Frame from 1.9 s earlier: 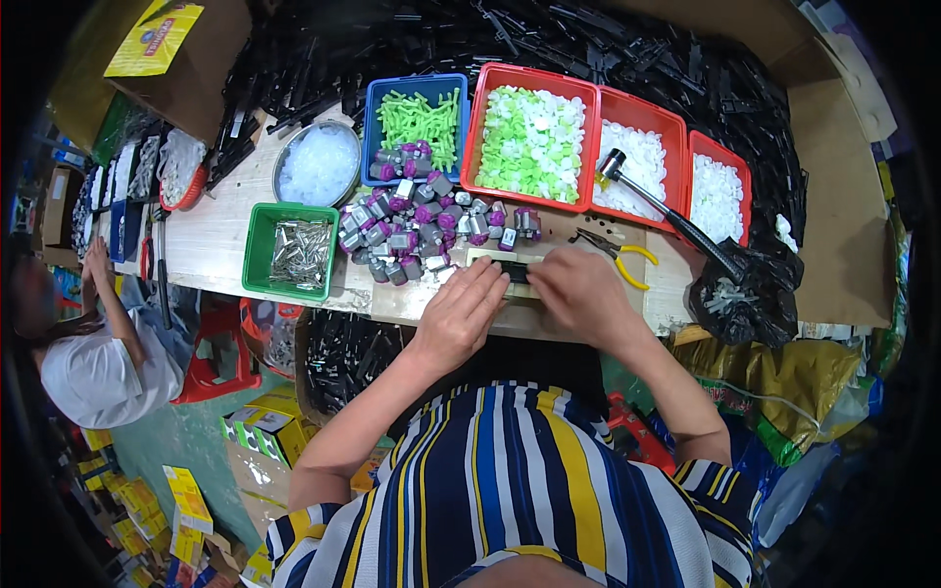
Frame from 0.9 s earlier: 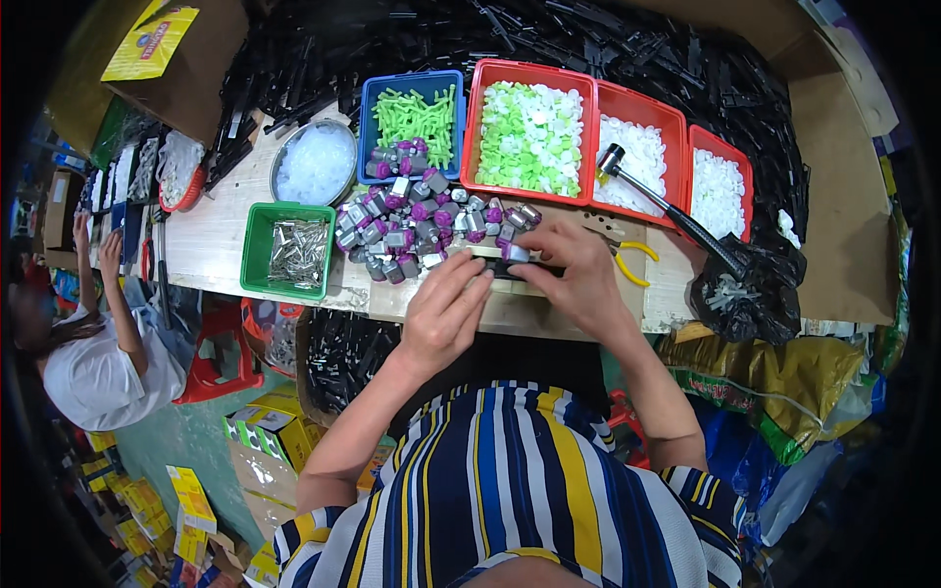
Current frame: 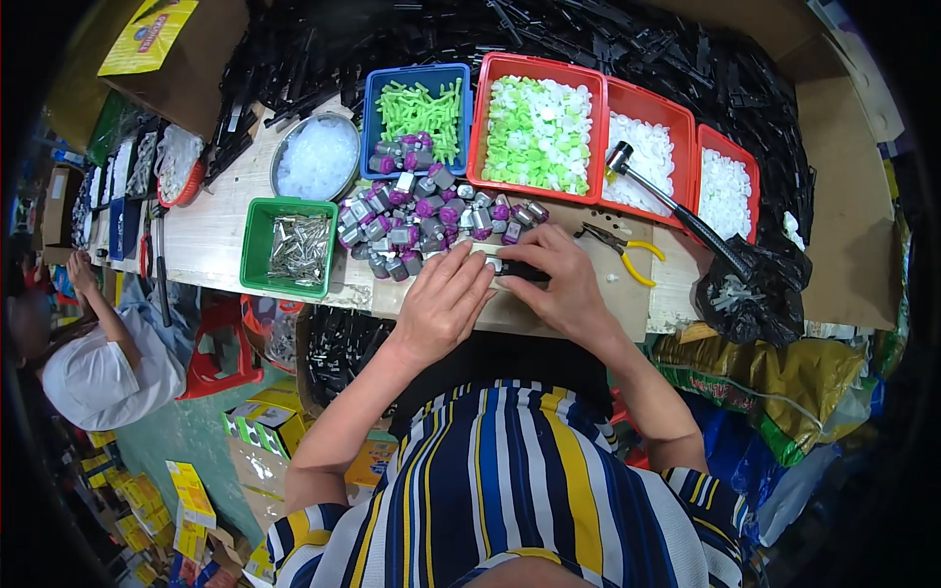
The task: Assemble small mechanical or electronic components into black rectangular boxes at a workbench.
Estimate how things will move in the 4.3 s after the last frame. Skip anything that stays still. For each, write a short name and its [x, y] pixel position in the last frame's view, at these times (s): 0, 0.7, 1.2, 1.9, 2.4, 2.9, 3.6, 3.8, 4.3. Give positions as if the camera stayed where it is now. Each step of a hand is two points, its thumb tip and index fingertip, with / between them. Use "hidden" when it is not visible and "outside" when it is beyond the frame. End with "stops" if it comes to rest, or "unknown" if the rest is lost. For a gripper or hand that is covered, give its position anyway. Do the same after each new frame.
small white plastic gear: hidden hidden hidden [519, 193] [487, 243] [493, 256] [498, 280] [501, 279] [510, 268]
thin metal axle pin: hidden hidden hidden [295, 237] [484, 268] [494, 271] [500, 286] [503, 285] hidden
left hand: [486, 291]/[488, 265] [462, 291]/[455, 267] [309, 238]/[305, 228] [292, 240]/[289, 233] [479, 278]/[482, 279] [489, 277]/[494, 281] [494, 293]/[495, 267] [500, 295]/[500, 268] [500, 297]/[501, 272]
right hand: [505, 280]/[505, 253] [548, 150]/[551, 145] [554, 137]/[558, 134] [533, 193]/[532, 189] [505, 250]/[499, 239] [509, 260]/[507, 249] [512, 285]/[510, 277] [515, 285]/[515, 278] [524, 271]/[522, 262]

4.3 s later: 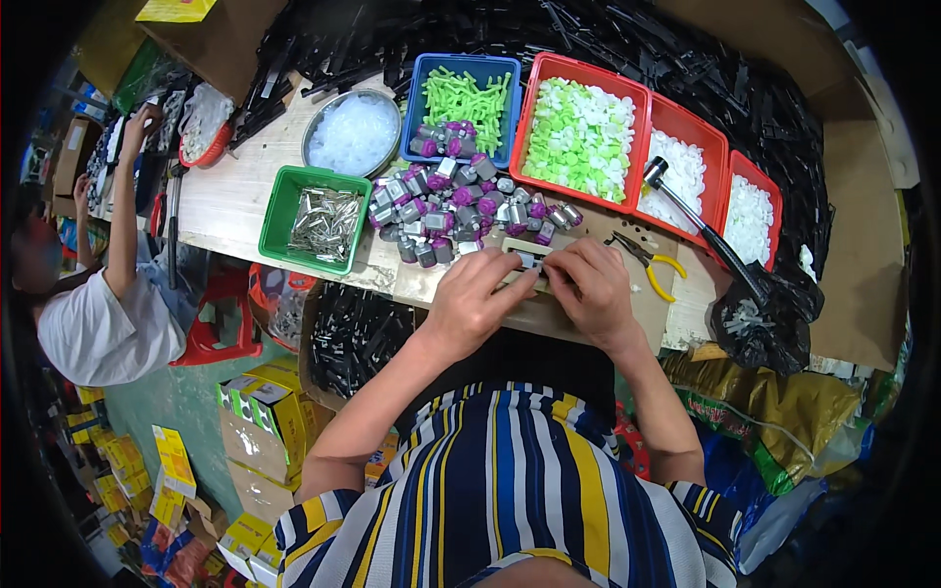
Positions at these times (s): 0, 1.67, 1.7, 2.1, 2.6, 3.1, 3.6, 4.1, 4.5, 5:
small white plastic gear: hidden hidden hidden hidden hidden hidden [661, 177] [625, 204] [584, 211] [547, 230]
left hand: [526, 295]/[532, 270] [529, 296]/[543, 271] [530, 296]/[543, 271] [533, 294]/[540, 270] [531, 296]/[535, 271] [369, 220]/[364, 201] [329, 221]/[324, 215] [318, 215]/[314, 208] [307, 205]/[298, 203] [363, 214]/[358, 215]
right hand: [552, 272]/[552, 262] [559, 270]/[559, 260] [559, 269]/[560, 259] [555, 265]/[559, 257] [655, 198]/[656, 191] [678, 175]/[675, 165] [670, 181]/[671, 183] [635, 203]/[630, 200] [594, 211]/[592, 208] [555, 233]/[554, 226]

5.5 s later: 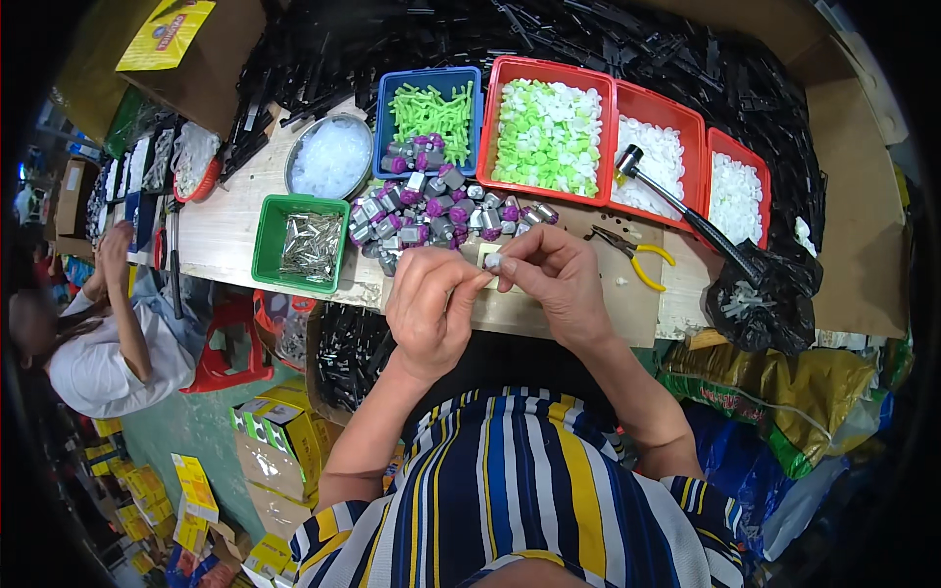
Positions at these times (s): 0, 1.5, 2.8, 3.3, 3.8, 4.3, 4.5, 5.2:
small white plastic gear: [493, 262] [501, 277] [524, 269] [523, 268] [523, 268] hidden hidden hidden
left hand: [486, 270]/[472, 268] [488, 261]/[489, 267] [519, 311]/[519, 285] [521, 307]/[529, 283] [516, 309]/[525, 282] [515, 302]/[528, 275] [515, 297]/[527, 275] [338, 233]/[333, 215]
right hand: [502, 262]/[502, 260] [513, 268]/[504, 253] [540, 278]/[542, 270] [541, 281]/[542, 272] [543, 281]/[539, 262] [599, 257]/[596, 243] [721, 212]/[719, 203] [708, 192]/[707, 192]

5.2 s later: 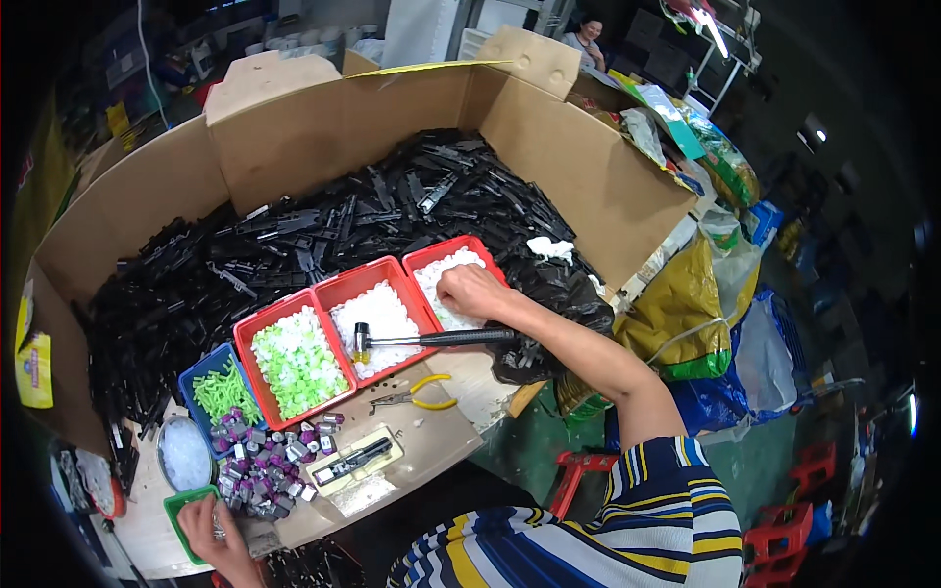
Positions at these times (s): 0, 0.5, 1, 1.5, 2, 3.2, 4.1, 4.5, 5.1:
small white plastic gear: hidden [445, 276] [391, 315] [337, 427] [321, 480] [353, 474] [357, 461] [357, 461] hidden
thin metal axle pin: hidden hidden hidden hidden [331, 489] [356, 478] hidden hidden hidden
left hand: [224, 510]/[212, 499] [213, 513]/[206, 511] [206, 511]/[202, 511] [260, 502]/[255, 499] [329, 494]/[322, 488] [360, 483]/[343, 466] [376, 489]/[360, 473] [378, 487]/[364, 470] [379, 480]/[362, 465]
right hand: [448, 295]/[449, 294] [453, 284]/[456, 279] [398, 320]/[397, 312] [344, 423]/[336, 416] [330, 480]/[322, 469] [364, 476]/[357, 467] [371, 459]/[365, 455] [374, 459]/[366, 454] [374, 456]/[358, 451]

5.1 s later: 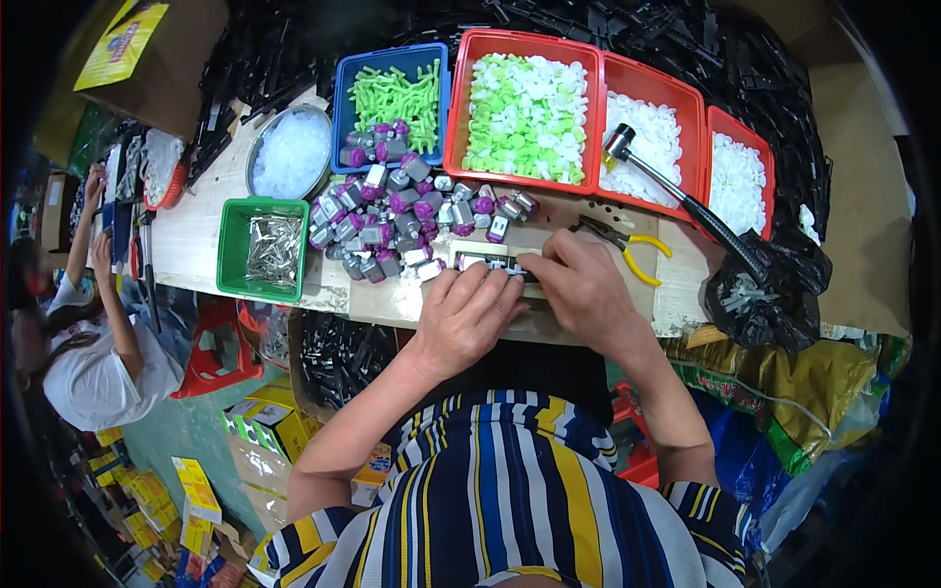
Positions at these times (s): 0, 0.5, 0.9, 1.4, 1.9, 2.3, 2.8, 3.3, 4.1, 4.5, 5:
green plastic plunger rod: hidden hidden hidden hidden hidden hidden hidden [376, 45] [290, 155] [308, 163] [340, 178]
small gray metal spring: hidden hidden hidden hidden hidden hidden hidden [708, 310] [685, 294] [689, 300] [569, 256]
left hand: [516, 305]/[516, 278] [487, 309]/[494, 290] [496, 293]/[503, 274] [512, 305]/[517, 283] [412, 96]/[408, 91] [428, 93]/[423, 85] [453, 80]/[444, 86] [378, 60]/[368, 67] [280, 154]/[277, 151] [298, 166]/[296, 163] [309, 181]/[316, 185]
right hand: [539, 277]/[527, 260] [515, 308]/[521, 301] [624, 298]/[621, 279] [752, 285]/[753, 272] [767, 306]/[770, 299] [753, 317]/[755, 309] [744, 318]/[746, 310] [710, 326]/[714, 308] [691, 302]/[697, 292] [694, 307]/[701, 299] [581, 267]/[582, 248]

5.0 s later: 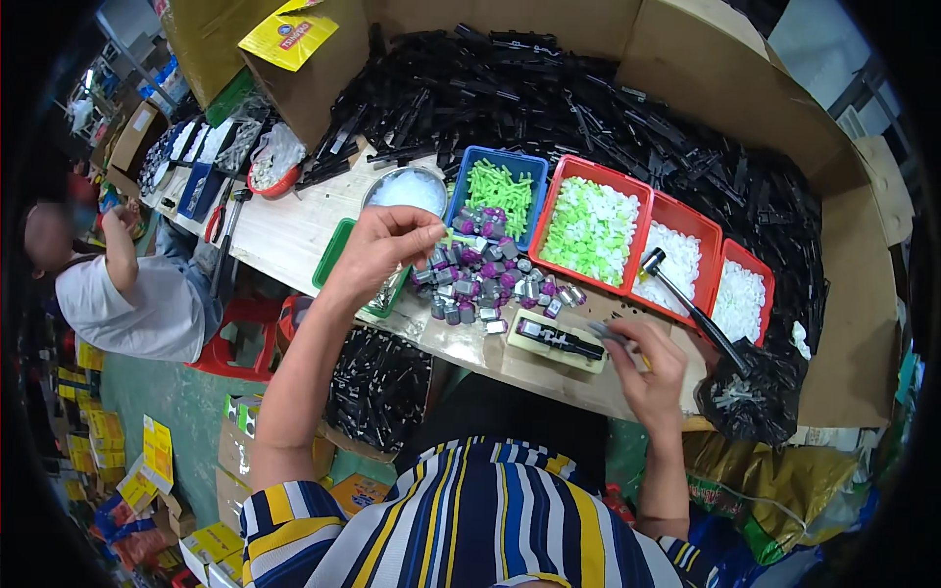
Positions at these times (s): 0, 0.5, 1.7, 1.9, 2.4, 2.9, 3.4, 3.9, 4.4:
green plastic plunger rod: [462, 237] [523, 285] [533, 309] [539, 314] [547, 309] [548, 316] [553, 319] [563, 331] [572, 338]
small gray metal spring: [604, 332] [554, 302] [554, 318] [553, 322] [572, 321] [578, 321] [573, 325] [581, 337] [585, 345]
left hand: [441, 230]/[441, 235] [502, 274]/[505, 279] [527, 300]/[529, 304] [534, 306]/[535, 308] [530, 317]/[542, 281] [533, 311]/[534, 303] [536, 316]/[537, 309] [543, 332]/[551, 322] [555, 336]/[558, 329]
right hand: [611, 342]/[615, 328] [567, 319]/[572, 307] [566, 334]/[571, 318] [566, 335]/[569, 322] [587, 334]/[591, 321] [578, 346]/[586, 312] [589, 345]/[590, 318] [589, 361]/[594, 334] [593, 368]/[598, 341]

